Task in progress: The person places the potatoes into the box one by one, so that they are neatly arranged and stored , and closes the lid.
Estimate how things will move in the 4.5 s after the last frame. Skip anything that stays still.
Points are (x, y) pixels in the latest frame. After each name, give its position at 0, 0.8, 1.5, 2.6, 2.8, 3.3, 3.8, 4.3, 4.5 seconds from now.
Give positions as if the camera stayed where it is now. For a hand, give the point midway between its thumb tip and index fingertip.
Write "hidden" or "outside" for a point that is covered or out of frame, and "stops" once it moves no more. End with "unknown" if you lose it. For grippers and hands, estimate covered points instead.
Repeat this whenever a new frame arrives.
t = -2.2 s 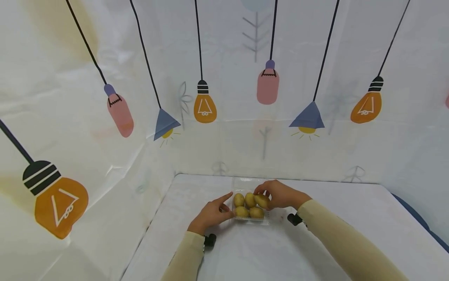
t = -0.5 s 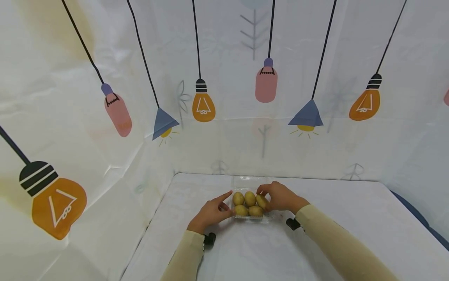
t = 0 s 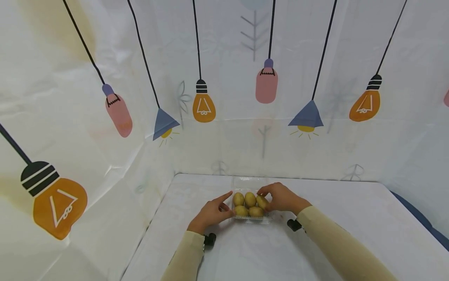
clear plastic box's hinged lid: (250, 183) (250, 183) (250, 183) (250, 183) (250, 183) (250, 183) (251, 183) (251, 174) (251, 171)
right hand: (264, 204) (271, 200) (284, 201) (280, 192) (278, 189) (274, 185) (271, 184) (273, 179) (272, 177)

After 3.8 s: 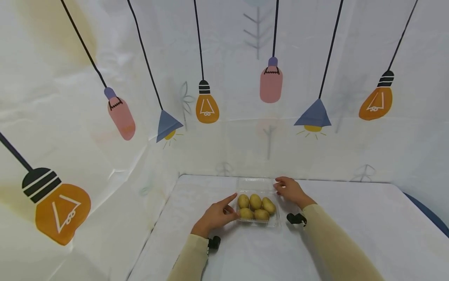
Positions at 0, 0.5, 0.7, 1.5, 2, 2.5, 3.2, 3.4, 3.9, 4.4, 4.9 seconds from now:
clear plastic box's hinged lid: (256, 184) (256, 175) (255, 173) (257, 179) (257, 187) (257, 196) (256, 204) stops
right hand: (277, 185) (278, 180) (278, 178) (282, 184) (281, 189) (281, 199) (281, 213) (281, 215) (282, 216) (283, 216) (283, 220)

